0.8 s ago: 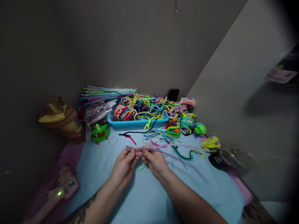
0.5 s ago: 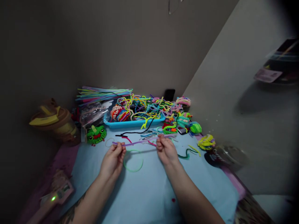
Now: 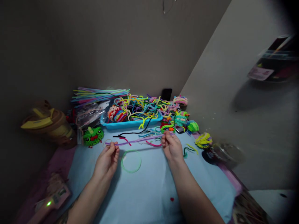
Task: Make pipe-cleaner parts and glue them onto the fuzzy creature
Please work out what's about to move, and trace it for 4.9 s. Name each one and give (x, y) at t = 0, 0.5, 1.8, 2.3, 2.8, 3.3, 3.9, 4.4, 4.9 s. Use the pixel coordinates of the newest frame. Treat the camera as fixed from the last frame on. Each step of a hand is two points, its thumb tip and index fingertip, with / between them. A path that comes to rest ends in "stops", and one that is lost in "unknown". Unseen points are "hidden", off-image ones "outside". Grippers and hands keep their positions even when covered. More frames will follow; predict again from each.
purple and lilac pipe cleaners: (139, 141) (138, 140) (134, 176) (132, 180) (141, 152) (142, 148) (143, 148) (146, 149) (146, 154)
left hand: (113, 145)/(113, 143) (112, 144)/(111, 142) (141, 159)/(137, 163) (141, 160)/(137, 163) (136, 155)/(135, 148) (133, 153)/(130, 148) (135, 161)/(137, 154) (136, 160)/(136, 162) (143, 169)/(140, 172)
right hand: (166, 132)/(165, 133) (166, 132)/(165, 134) (138, 156)/(140, 156) (137, 158)/(137, 157) (155, 139)/(155, 141) (157, 137)/(157, 140) stops

